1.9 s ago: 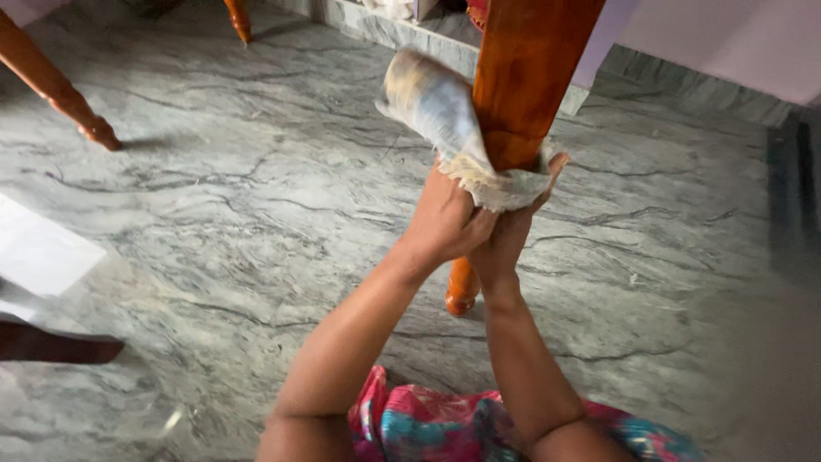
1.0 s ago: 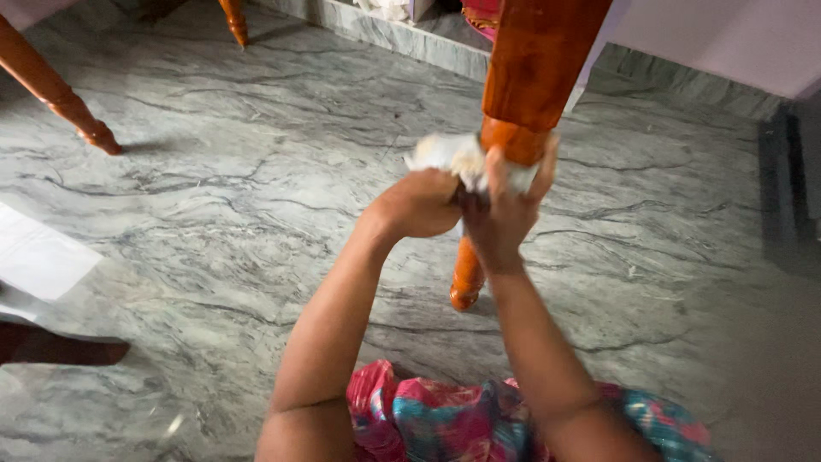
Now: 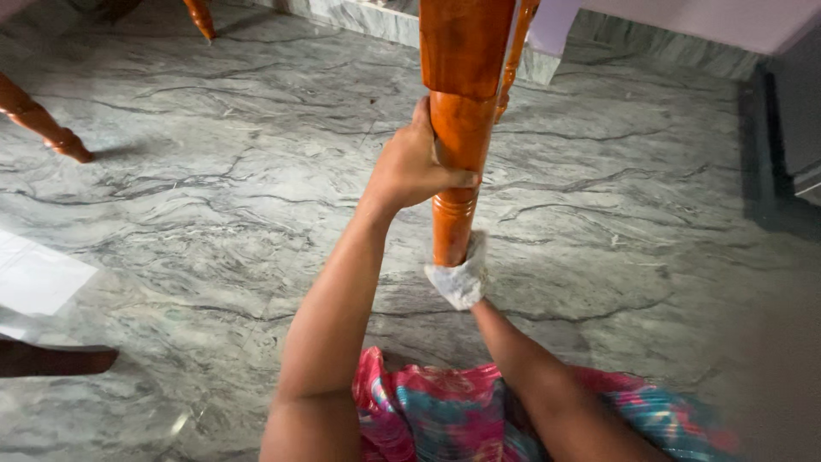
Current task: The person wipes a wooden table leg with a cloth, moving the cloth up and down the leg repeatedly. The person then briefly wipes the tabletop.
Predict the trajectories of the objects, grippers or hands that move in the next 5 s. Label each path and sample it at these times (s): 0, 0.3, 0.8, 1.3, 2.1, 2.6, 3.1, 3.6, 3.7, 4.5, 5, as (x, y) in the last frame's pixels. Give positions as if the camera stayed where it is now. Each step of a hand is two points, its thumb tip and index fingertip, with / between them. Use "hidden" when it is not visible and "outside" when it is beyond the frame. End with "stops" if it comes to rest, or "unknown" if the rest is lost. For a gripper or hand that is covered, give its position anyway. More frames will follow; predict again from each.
patterned grey cloth: (459, 280) (460, 251) (480, 207) (483, 234) (519, 130) (503, 189) (459, 164) (470, 138) (468, 144) (454, 228) (452, 258)
left hand: (475, 181)/(433, 101) (473, 178)/(426, 82) (486, 153)/(433, 86) (471, 145)/(422, 86) (457, 186)/(394, 55) (450, 213)/(478, 131) (390, 128)/(398, 120) (414, 163)/(419, 132) (415, 168)/(424, 135) (444, 210)/(442, 173) (455, 190)/(439, 127)
right hand: (437, 250)/(462, 223) (441, 212)/(466, 179) (446, 174)/(462, 143) (436, 230)/(461, 199) (531, 149)/(546, 134) (481, 152)/(482, 117) (532, 180)/(518, 160) (431, 157)/(513, 109) (431, 162)/(512, 116) (430, 238)/(469, 216) (426, 266)/(446, 236)

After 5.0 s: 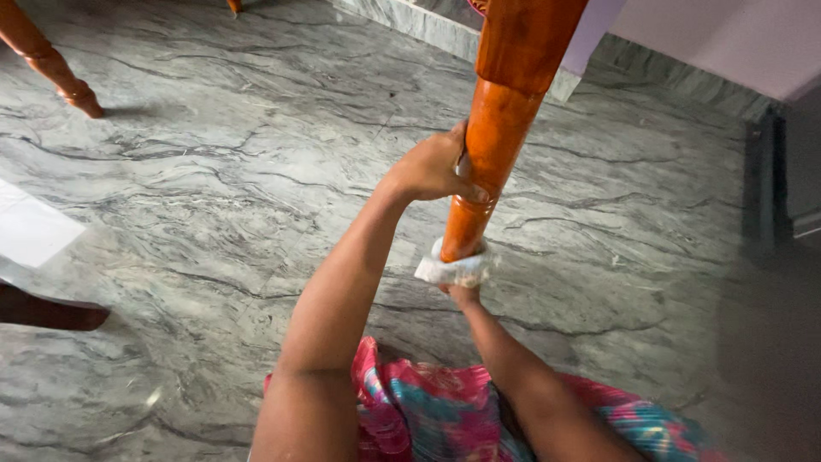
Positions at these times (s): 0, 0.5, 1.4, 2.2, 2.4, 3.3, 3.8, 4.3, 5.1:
patterned grey cloth: (458, 267) (468, 214) (449, 296) (482, 242) (513, 209) (577, 74) (542, 71) (581, 100) (515, 147)
left hand: (482, 200)/(473, 136) (495, 141)/(488, 135) (488, 140)/(486, 129) (510, 152)/(490, 108) (515, 148)/(494, 90) (502, 131)/(507, 125) (503, 164)/(509, 144) (513, 171)/(492, 126) (509, 179)/(507, 142)
right hand: (430, 271)/(455, 244) (472, 201)/(480, 182) (444, 268)/(454, 262) (463, 213)/(482, 199) (473, 171)/(501, 150) (512, 103)/(557, 71) (531, 75)/(559, 53) (492, 119)/(515, 100) (553, 159)/(568, 140)

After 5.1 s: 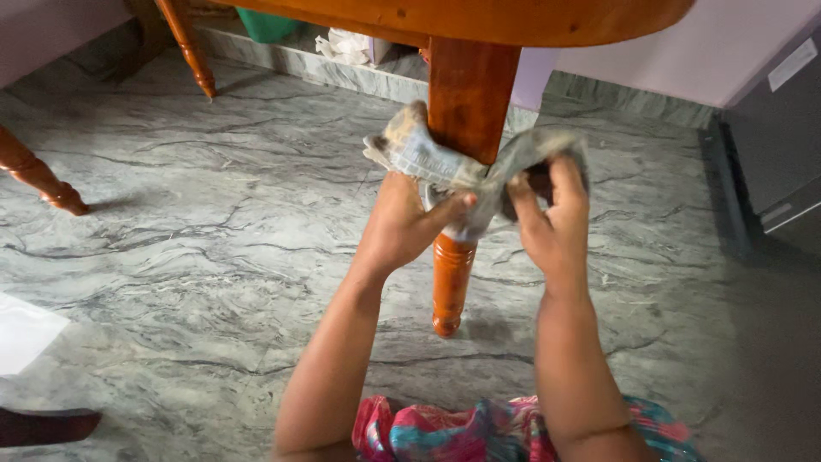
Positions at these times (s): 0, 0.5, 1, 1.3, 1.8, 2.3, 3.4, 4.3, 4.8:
patterned grey cloth: (472, 173) (464, 179) (460, 206) (469, 171) (455, 212) (453, 167) (476, 184) (462, 188) (458, 236)
left hand: (469, 202)/(463, 170) (454, 214)/(461, 190) (458, 232)/(457, 195) (471, 200)/(478, 172) (453, 247)/(458, 224) (464, 205)/(471, 171) (441, 181)/(363, 113) (471, 199)/(446, 172) (471, 249)/(432, 218)
right hand: (508, 178)/(520, 160) (451, 195)/(482, 141) (466, 238)/(467, 205) (450, 202)/(472, 156) (465, 248)/(459, 219) (477, 180)/(482, 152) (512, 176)/(598, 149) (433, 207)/(501, 177) (439, 253)/(471, 227)

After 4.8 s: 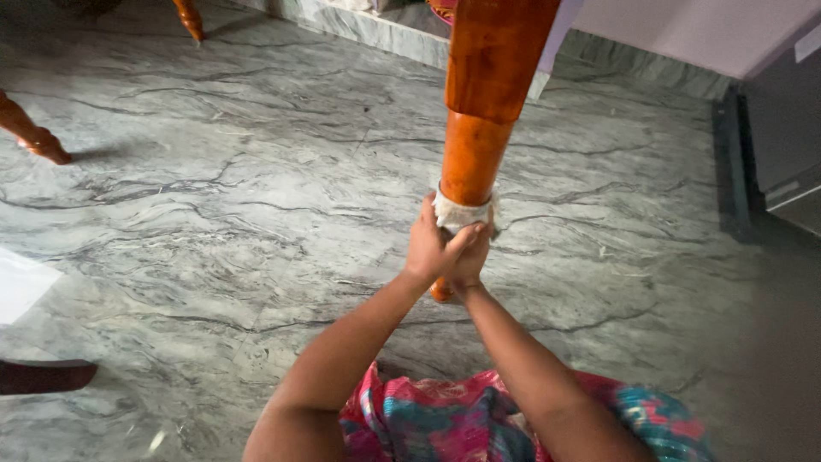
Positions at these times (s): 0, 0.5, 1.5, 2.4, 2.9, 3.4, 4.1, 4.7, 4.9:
patterned grey cloth: (464, 213) (431, 285) (450, 223) (403, 10) (523, 33) (493, 178) (505, 220) (476, 198) (496, 155)
left hand: (478, 227)/(438, 192) (451, 298)/(434, 288) (465, 234)/(443, 192) (441, 133)/(428, 71) (428, 118)/(448, 85) (444, 126)/(447, 81) (435, 108)/(453, 87) (437, 118)/(450, 91) (443, 126)/(444, 91)
right hand: (443, 230)/(478, 204) (422, 294)/(425, 277) (433, 222)/(445, 201) (473, 42)/outside (496, 49)/(519, 10) (460, 164)/(481, 138) (469, 174)/(480, 146) (427, 195)/(449, 173) (456, 159)/(517, 121)

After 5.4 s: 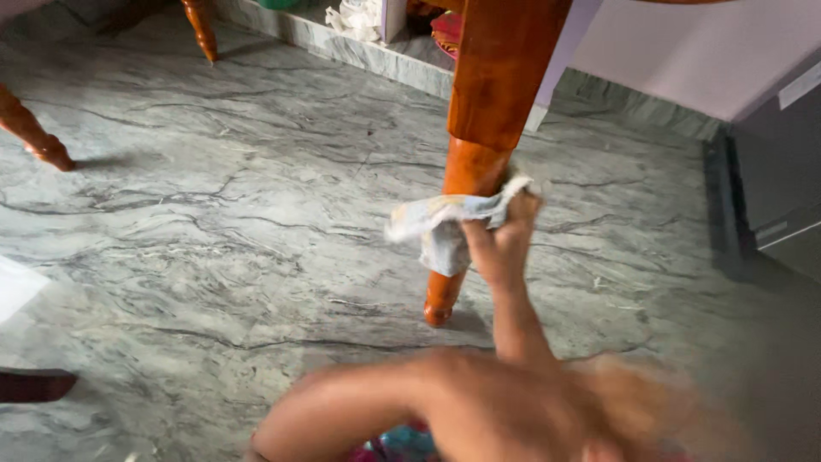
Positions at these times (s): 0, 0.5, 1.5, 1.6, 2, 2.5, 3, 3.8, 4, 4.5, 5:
patterned grey cloth: (455, 218) (466, 237) (493, 182) (482, 197) (439, 279) (493, 199) (453, 258) (457, 279) (469, 249) (487, 215) (452, 290)
left hand: (570, 315)/(535, 225) outside/(523, 438) (444, 213)/(443, 194) (450, 194)/(433, 160) (457, 166)/(435, 142) (456, 173)/(431, 142) (456, 160)/(422, 122) (478, 171)/(442, 131) (477, 177)/(439, 131) (481, 187)/(449, 144) (473, 185)/(443, 143)
right hand: (462, 210)/(492, 177) (465, 185)/(490, 182) (426, 180)/(463, 164) (425, 193)/(453, 180) (415, 277)/(426, 271) (419, 211)/(448, 179) (414, 258)/(438, 244) (424, 273)/(448, 251) (447, 237)/(473, 198) (444, 222)/(467, 198) (454, 298)/(437, 279)

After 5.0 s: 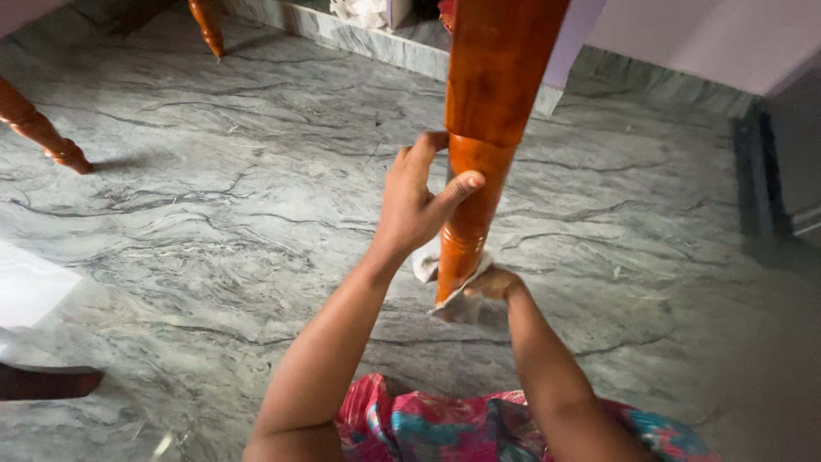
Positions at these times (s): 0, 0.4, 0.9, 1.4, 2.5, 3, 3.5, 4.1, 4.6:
patterned grey cloth: (462, 285) (459, 285) (467, 254) (481, 124) (445, 289) (462, 249) (447, 311) (417, 231) (482, 235)
left hand: (483, 180)/(451, 137) (478, 162)/(446, 123) (491, 166)/(460, 126) (426, 127)/(439, 115) (460, 135)/(465, 134) (446, 145)/(455, 144) (434, 168)/(439, 145) (445, 156)/(447, 130) (455, 183)/(433, 197)
right hand: (464, 293)/(447, 273) (438, 295)/(443, 262) (476, 241)/(474, 197) (447, 194)/(453, 123) (460, 303)/(448, 292) (451, 214)/(510, 152) (460, 244)/(443, 242) (486, 200)/(469, 196) (491, 217)/(491, 173)

